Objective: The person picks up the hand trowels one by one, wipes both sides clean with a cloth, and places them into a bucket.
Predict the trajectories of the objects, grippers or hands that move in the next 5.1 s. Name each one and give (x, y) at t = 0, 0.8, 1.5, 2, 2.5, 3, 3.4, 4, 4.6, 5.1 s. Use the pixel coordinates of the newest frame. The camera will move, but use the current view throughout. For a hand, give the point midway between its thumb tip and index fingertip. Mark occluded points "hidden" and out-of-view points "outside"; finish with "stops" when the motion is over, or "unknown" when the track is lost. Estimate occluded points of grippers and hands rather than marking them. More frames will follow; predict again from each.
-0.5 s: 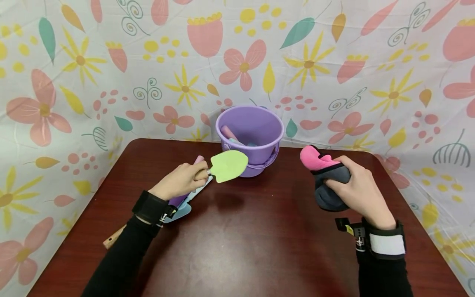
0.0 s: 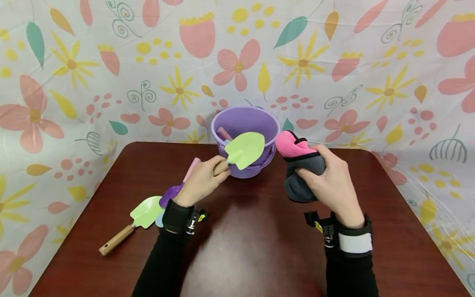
pink and grey cloth: (300, 165) (265, 161) (272, 160) (287, 157) (283, 162) (280, 160) (275, 169) (288, 159) (292, 148) (268, 155)
green trowel with wooden handle: (235, 157) (252, 155) (258, 159) (262, 161) (262, 162) (261, 162) (261, 154) (261, 154) (260, 154) (254, 158)
left hand: (237, 169) (256, 169) (261, 174) (262, 177) (262, 176) (267, 174) (264, 171) (264, 169) stops
right hand: (309, 160) (262, 162) (274, 151) (297, 143) (290, 150) (282, 160) (274, 174) (290, 155) (297, 147) (266, 160)

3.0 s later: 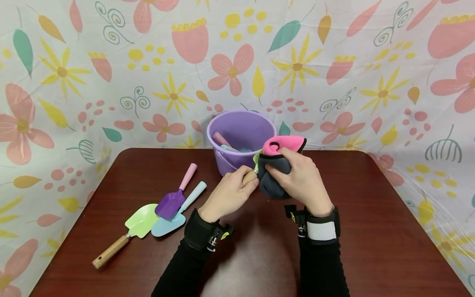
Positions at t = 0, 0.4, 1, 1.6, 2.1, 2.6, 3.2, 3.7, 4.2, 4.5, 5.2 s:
pink and grey cloth: (276, 164) (271, 173) (284, 163) (288, 152) (264, 159) (272, 158) (287, 153) (308, 150) (321, 138) (307, 138) (290, 136)
green trowel with wooden handle: (257, 167) (257, 159) (257, 158) (256, 158) (250, 163) (256, 165) (262, 160) (267, 161) (265, 156) (273, 161) (276, 166)
left hand: (263, 178) (260, 176) (260, 173) (259, 172) (257, 172) (262, 173) (264, 173) (266, 174) (267, 171) (272, 180) (274, 183)
right hand: (278, 164) (270, 178) (286, 159) (293, 150) (263, 164) (271, 158) (290, 150) (321, 141) (328, 136) (316, 134) (310, 136)

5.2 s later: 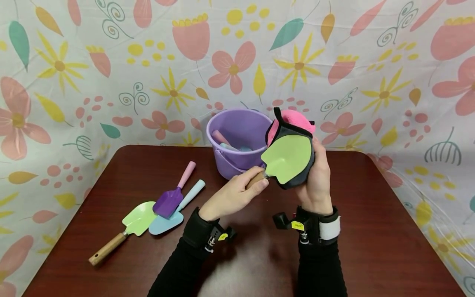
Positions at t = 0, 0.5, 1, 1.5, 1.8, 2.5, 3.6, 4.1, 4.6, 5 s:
pink and grey cloth: (291, 136) (281, 140) (281, 176) (284, 173) (290, 167) (299, 158) (278, 180) (284, 173) (292, 165) (297, 161)
green trowel with wooden handle: (276, 166) (275, 167) (271, 161) (266, 158) (261, 156) (266, 160) (271, 165) (258, 153) (258, 156) (262, 158)
left hand: (274, 183) (271, 183) (267, 178) (265, 173) (261, 171) (262, 179) (266, 181) (258, 171) (257, 172) (260, 176)
right hand: (312, 136) (305, 147) (298, 149) (297, 144) (305, 142) (318, 138) (296, 154) (293, 147) (310, 139) (316, 138)

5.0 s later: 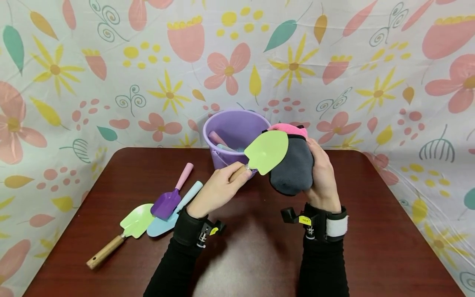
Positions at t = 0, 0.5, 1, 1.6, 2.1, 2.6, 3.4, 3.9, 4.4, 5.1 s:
pink and grey cloth: (292, 161) (294, 162) (278, 179) (292, 175) (312, 172) (323, 176) (308, 189) (303, 190) stops
green trowel with wooden handle: (258, 158) (264, 164) (265, 164) (244, 153) (231, 138) (229, 132) (234, 145) (239, 148) hidden hidden
left hand: (256, 176) (259, 183) (261, 180) (245, 169) (228, 146) (227, 137) (238, 141) (244, 148) (247, 138) (203, 133)
right hand: (310, 137) (309, 140) (294, 151) (304, 154) (322, 152) (329, 155) (313, 171) (308, 176) (312, 173) (320, 176)

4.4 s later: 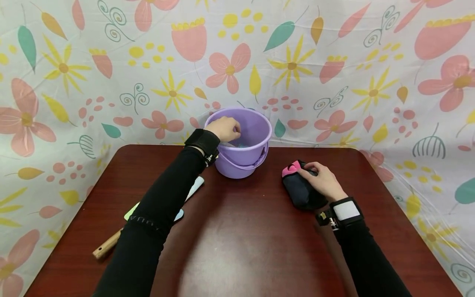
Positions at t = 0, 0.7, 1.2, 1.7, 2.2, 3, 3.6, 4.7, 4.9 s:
pink and grey cloth: (302, 186) (302, 185) (302, 185) (302, 185) (295, 184) (296, 189) (302, 179) (289, 154) (280, 150)
purple trowel with pink handle: (175, 189) (175, 189) (175, 189) (175, 189) (172, 186) (176, 179) (190, 169) (242, 152) (244, 152)
left hand: (247, 135) (205, 130) (193, 157) (193, 167) (192, 173) (179, 170) (188, 173) (240, 170) (247, 170)
right hand: (310, 169) (317, 171) (313, 171) (307, 169) (300, 173) (302, 174) (312, 164) (301, 145) (291, 145)

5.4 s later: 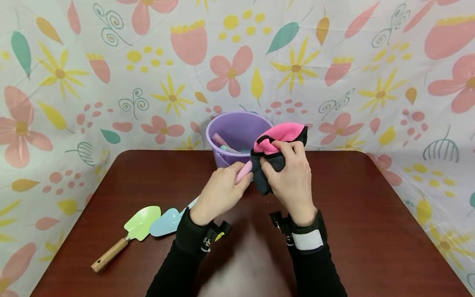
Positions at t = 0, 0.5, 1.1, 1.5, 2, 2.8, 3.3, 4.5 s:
pink and grey cloth: (275, 153) (280, 151) (304, 149) (306, 148) (291, 146) (272, 155) (278, 154) (293, 148)
purple trowel with pink handle: (252, 164) (256, 162) (262, 164) (258, 165) (255, 162) (252, 162) (254, 159) (256, 161)
right hand: (275, 151) (282, 147) (309, 141) (312, 141) (290, 144) (274, 156) (282, 153) (293, 144)

